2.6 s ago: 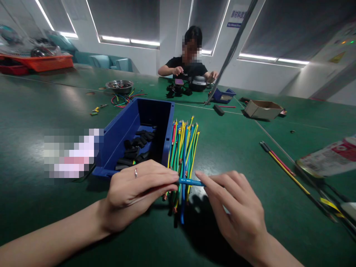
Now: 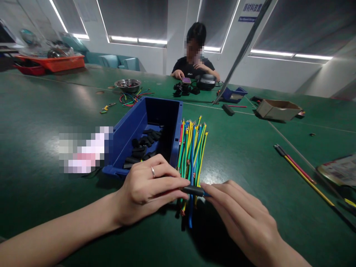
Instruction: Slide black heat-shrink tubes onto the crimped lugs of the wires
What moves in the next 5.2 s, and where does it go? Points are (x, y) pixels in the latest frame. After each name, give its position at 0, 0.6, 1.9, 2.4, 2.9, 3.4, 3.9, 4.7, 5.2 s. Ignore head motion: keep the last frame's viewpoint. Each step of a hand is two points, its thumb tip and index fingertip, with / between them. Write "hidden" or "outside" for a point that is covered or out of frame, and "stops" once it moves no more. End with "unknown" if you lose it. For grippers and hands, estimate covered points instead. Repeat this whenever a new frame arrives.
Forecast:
blue wire with crimped lug: (206, 194) (210, 196) (211, 206) (211, 201) (205, 201) (206, 206) (206, 208) (201, 202) (221, 203)
black heat-shrink tube: (193, 191) (198, 193) (195, 201) (195, 197) (192, 196) (192, 201) (193, 202) (190, 198) (197, 200)
left hand: (184, 193)/(191, 185) (183, 197)/(189, 186) (187, 208)/(186, 199) (182, 194)/(182, 199) (177, 190)/(173, 203) (175, 193)/(172, 206) (177, 194)/(172, 207) (176, 192)/(173, 205) (185, 201)/(179, 203)
right hand: (214, 200)/(202, 189) (214, 200)/(204, 188) (208, 208)/(203, 194) (208, 203)/(203, 189) (207, 206)/(201, 193) (206, 209)/(199, 197) (210, 208)/(199, 198) (206, 208)/(198, 194) (214, 206)/(203, 195)

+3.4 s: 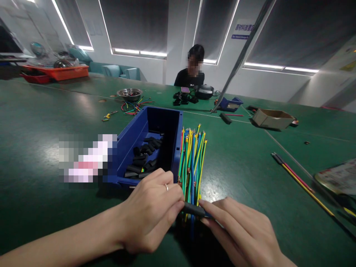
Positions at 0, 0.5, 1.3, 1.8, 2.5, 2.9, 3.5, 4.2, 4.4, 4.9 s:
blue wire with crimped lug: (207, 216) (208, 218) (203, 212) (223, 213) (211, 207) (211, 211) (210, 210) (214, 207) stops
black heat-shrink tube: (194, 210) (195, 212) (192, 208) (199, 209) (198, 205) (198, 207) stops
left hand: (178, 202)/(175, 216) (179, 203)/(175, 217) (178, 201)/(176, 215) (187, 210)/(182, 213) (181, 202)/(184, 212) (180, 205)/(181, 217) (181, 202)/(181, 214) (186, 203)/(186, 210) (189, 210)/(186, 207) (190, 209)/(188, 203)
right hand: (208, 219)/(200, 206) (211, 218)/(201, 208) (207, 217)/(199, 203) (215, 216)/(204, 204) (214, 215)/(206, 199) (216, 213)/(206, 201) (212, 214)/(201, 203) (216, 212)/(207, 195) (220, 210)/(210, 199) (220, 209)/(209, 199)

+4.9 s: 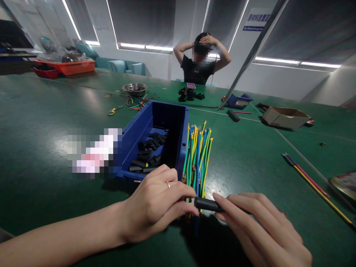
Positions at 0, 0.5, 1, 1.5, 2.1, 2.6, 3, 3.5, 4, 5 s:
blue wire with crimped lug: (222, 208) (222, 208) (225, 212) (228, 217) (218, 211) (215, 211) (217, 204) (217, 203) (212, 201) (215, 204)
black heat-shrink tube: (207, 205) (207, 204) (208, 206) (212, 214) (202, 204) (201, 204) (201, 198) (199, 193) (199, 196) (200, 199)
left hand: (196, 207)/(194, 200) (195, 209)/(196, 201) (195, 212)/(196, 201) (196, 217)/(199, 215) (189, 199)/(187, 223) (191, 198)/(186, 222) (189, 194)/(187, 214) (189, 189)/(185, 209) (190, 191)/(181, 210) (192, 191)/(183, 211)
right hand: (229, 209)/(216, 198) (226, 208)/(215, 199) (220, 210)/(212, 198) (224, 211)/(215, 202) (212, 210)/(203, 195) (212, 211)/(203, 197) (211, 207)/(204, 190) (212, 204)/(202, 190) (213, 205)/(204, 191) (215, 202)/(208, 195)

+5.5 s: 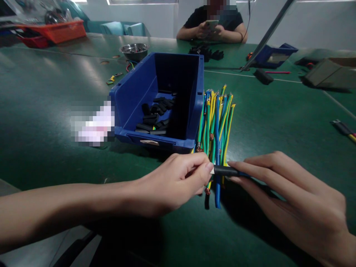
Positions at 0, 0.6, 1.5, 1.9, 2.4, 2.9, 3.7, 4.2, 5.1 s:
blue wire with crimped lug: (248, 176) (246, 177) (252, 176) (251, 175) (246, 175) (250, 176) (278, 168) (276, 151) (349, 139)
black heat-shrink tube: (225, 171) (225, 173) (229, 168) (226, 169) (224, 170) (226, 170) (259, 139) (261, 124) (332, 124)
left hand: (215, 165)/(201, 186) (215, 168)/(199, 194) (217, 163)/(210, 178) (214, 164)/(209, 178) (214, 166)/(207, 181) (215, 165)/(208, 180) (216, 210)/(226, 201) (211, 205)/(219, 202) (222, 216)/(238, 192)
right hand: (237, 175)/(231, 166) (236, 177)/(231, 168) (243, 174)/(235, 170) (238, 178)/(231, 165) (239, 177)/(231, 168) (240, 177)/(230, 163) (269, 173)/(265, 156) (263, 157)/(260, 147) (336, 143)/(344, 142)

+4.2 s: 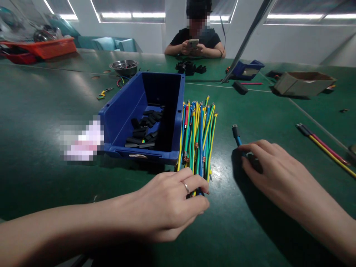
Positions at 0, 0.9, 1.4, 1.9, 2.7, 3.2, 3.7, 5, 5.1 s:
blue wire with crimped lug: (248, 156) (308, 140) (299, 148) stops
black heat-shrink tube: (236, 133) (295, 128) (292, 129) stops
red wire with crimped lug: (186, 116) (186, 116) (186, 116) (188, 111) (230, 133) (225, 167) (204, 168) (210, 188) (210, 187)
left hand: (197, 211)/(204, 208) (205, 221)/(219, 197) (204, 210)/(216, 186) (204, 211)/(218, 188) (192, 206)/(213, 190) (203, 193)/(203, 205) (189, 172)/(185, 195) (199, 189)/(198, 205) (198, 188)/(198, 201)
right hand: (241, 162)/(239, 152) (301, 144)/(307, 143) (206, 143)/(198, 134) (177, 127)/(178, 119) (256, 129)/(240, 129) (254, 150)/(248, 164) (278, 157)/(270, 142) (217, 192)/(214, 193) (216, 191)/(213, 191)

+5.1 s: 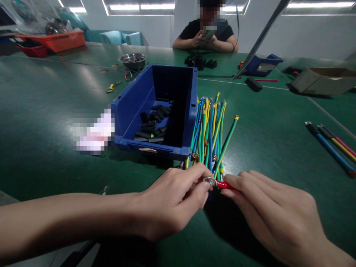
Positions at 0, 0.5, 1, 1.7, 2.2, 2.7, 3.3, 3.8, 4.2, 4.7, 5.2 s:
red wire with crimped lug: (227, 185) (231, 183) (228, 181) (233, 181) stops
left hand: (211, 185)/(210, 199) (211, 180)/(204, 195) (209, 177)/(203, 194) (207, 175)/(214, 192) (209, 173)/(215, 190) (209, 173)/(212, 189) (208, 175)/(208, 188) (209, 168)/(204, 187) (208, 166)/(205, 185) (208, 169)/(205, 187) (203, 184)/(206, 186)
right hand: (229, 190)/(226, 189) (231, 189)/(223, 177) (231, 187)/(220, 175) (236, 187)/(228, 176) (236, 185)/(227, 176) (237, 185)/(228, 174) (236, 185)/(229, 172) (238, 185)/(231, 173) (238, 184)/(228, 172) stops

